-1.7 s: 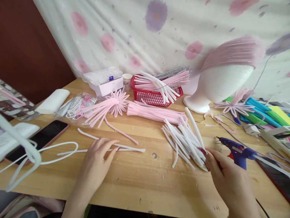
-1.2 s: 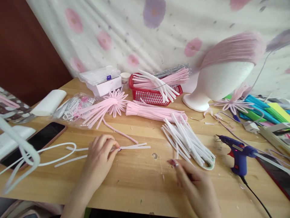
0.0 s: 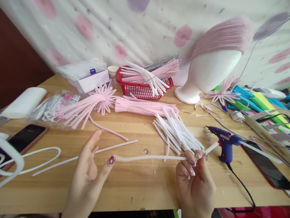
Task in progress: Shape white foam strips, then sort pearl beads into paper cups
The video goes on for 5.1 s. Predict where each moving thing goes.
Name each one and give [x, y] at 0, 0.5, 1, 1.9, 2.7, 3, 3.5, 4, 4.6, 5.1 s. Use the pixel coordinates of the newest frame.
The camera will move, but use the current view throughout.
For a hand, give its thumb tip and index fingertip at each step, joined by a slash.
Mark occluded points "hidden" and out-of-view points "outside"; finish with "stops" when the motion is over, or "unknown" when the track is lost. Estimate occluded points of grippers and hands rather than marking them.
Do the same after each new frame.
white fuzzy strip: [164, 157] [149, 176] [137, 187] [137, 177] [120, 168] [117, 165] [118, 166] [120, 163] [122, 163] [120, 169]
left hand: [108, 153]/[97, 135] [109, 140]/[114, 138] [131, 158]/[140, 165] [129, 160]/[137, 175] [101, 139]/[96, 143] [98, 137]/[94, 142] [97, 136]/[94, 145] [99, 136]/[96, 145] [103, 135]/[101, 143] [91, 136]/[88, 142]
right hand: [203, 154]/[201, 161] [180, 158]/[176, 167] [141, 179]/[133, 188] [138, 181]/[131, 180] [134, 183]/[127, 193] [126, 181]/[121, 183] [127, 181]/[134, 181] [133, 174]/[136, 178] [134, 173]/[134, 169] [148, 177]/[148, 175]

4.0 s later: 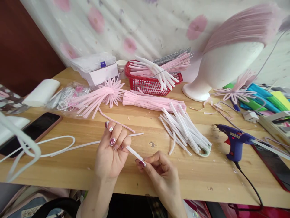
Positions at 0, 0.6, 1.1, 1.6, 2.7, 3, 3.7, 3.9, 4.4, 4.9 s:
white fuzzy strip: [130, 150] [132, 150] [130, 155] [149, 143] hidden hidden hidden hidden hidden hidden
white fuzzy strip: [96, 142] [96, 142] [96, 142] [96, 142] [128, 168] [146, 162] [145, 184] [141, 182] [141, 178] [145, 176]
left hand: [110, 125]/[108, 132] [113, 125]/[112, 131] [102, 125]/[101, 129] [111, 140]/[109, 134] [140, 168]/[141, 175] [134, 165]/[137, 170] [130, 140]/[137, 147] [142, 148]/[152, 152] [143, 151]/[156, 159] [140, 149]/[147, 168]
right hand: [141, 162]/[143, 166] [142, 162]/[142, 158] [155, 166]/[155, 165] [166, 159]/[168, 160] [164, 151]/[160, 154] [187, 148]/[183, 151] [166, 153]/[160, 160] [150, 159]/[145, 170] [145, 161]/[145, 177] [144, 159]/[147, 181]

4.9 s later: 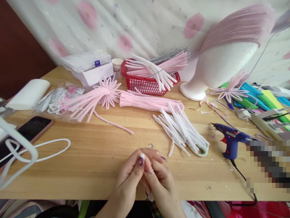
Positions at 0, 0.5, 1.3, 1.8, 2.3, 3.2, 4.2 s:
white fuzzy strip: [147, 188] [142, 167] [129, 158] [127, 157] [128, 156] [130, 167] [125, 151]
left hand: [140, 154]/[148, 174] [142, 152]/[152, 166] [107, 133]/[110, 143] [106, 130]/[102, 133] [114, 126]/[112, 133] [124, 132]/[123, 141] [103, 124]/[101, 127]
right hand: [144, 165]/[147, 187] [146, 165]/[150, 188] [148, 167]/[140, 184] [139, 169]/[136, 175] [143, 168]/[142, 172] [139, 176]/[131, 192] [144, 166]/[138, 176]

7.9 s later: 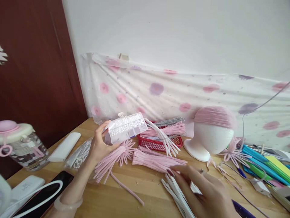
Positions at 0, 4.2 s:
clear plastic bead box: [127, 127] [142, 182]
left hand: [120, 142]/[107, 124] [131, 117]/[128, 101]

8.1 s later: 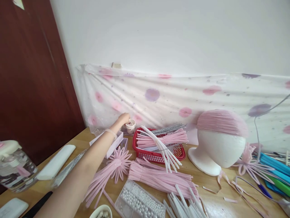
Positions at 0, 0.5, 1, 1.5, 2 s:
printed paper cup of small pearls: [130, 125] [140, 211] outside outside [126, 196]
paper cup of large pearls: [131, 130] outside outside outside outside
left hand: [134, 122]/[133, 120] [134, 195]/[130, 203] [137, 207]/[148, 207] outside [126, 199]/[135, 170]

